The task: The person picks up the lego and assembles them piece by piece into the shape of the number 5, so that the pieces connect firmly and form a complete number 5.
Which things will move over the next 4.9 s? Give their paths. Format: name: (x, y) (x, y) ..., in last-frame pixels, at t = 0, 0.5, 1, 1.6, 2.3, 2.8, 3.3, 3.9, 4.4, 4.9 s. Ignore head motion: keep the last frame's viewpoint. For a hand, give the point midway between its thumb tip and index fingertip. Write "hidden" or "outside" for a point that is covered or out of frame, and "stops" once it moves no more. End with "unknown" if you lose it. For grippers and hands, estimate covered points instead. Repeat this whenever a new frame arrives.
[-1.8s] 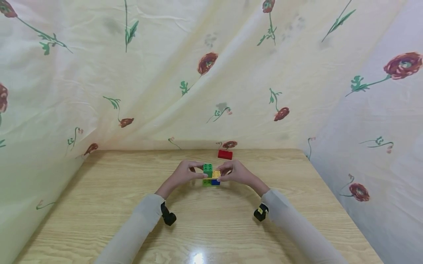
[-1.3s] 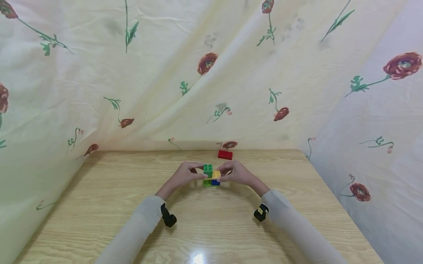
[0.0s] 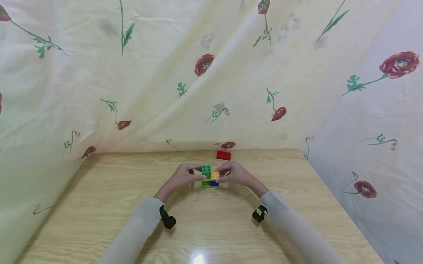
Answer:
red lego brick: (223, 155) (223, 155) (223, 155) (223, 155) (223, 155) (223, 156) (223, 157) (223, 159) (220, 157) (215, 160)
right hand: (222, 177) (222, 177) (226, 164) (237, 154) (236, 155) (236, 156) (236, 159) (235, 160) (232, 158) (229, 161)

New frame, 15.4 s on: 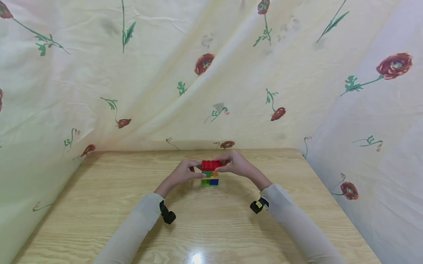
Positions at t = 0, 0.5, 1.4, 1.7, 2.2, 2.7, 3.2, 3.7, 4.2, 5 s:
right hand: (220, 167) (221, 167) (221, 167) (220, 167) (220, 167) (220, 167) (221, 166) (220, 166) (221, 172) (222, 177)

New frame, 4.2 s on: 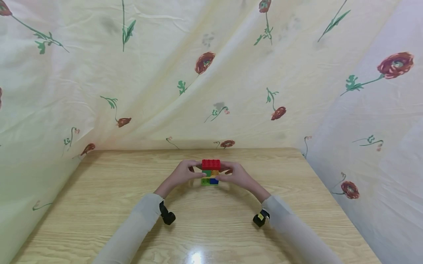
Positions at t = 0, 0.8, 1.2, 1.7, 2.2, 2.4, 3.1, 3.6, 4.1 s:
red lego brick: (211, 164) (211, 164) (211, 162) (211, 160) (210, 156) (210, 152) (206, 151) (206, 153) (204, 156)
green, yellow and blue lego assembly: (210, 177) (210, 177) (211, 176) (210, 174) (210, 170) (209, 169) (206, 167) (207, 169) (206, 170)
left hand: (213, 170) (213, 170) (213, 169) (212, 167) (210, 162) (209, 160) (206, 159) (206, 162) (205, 164)

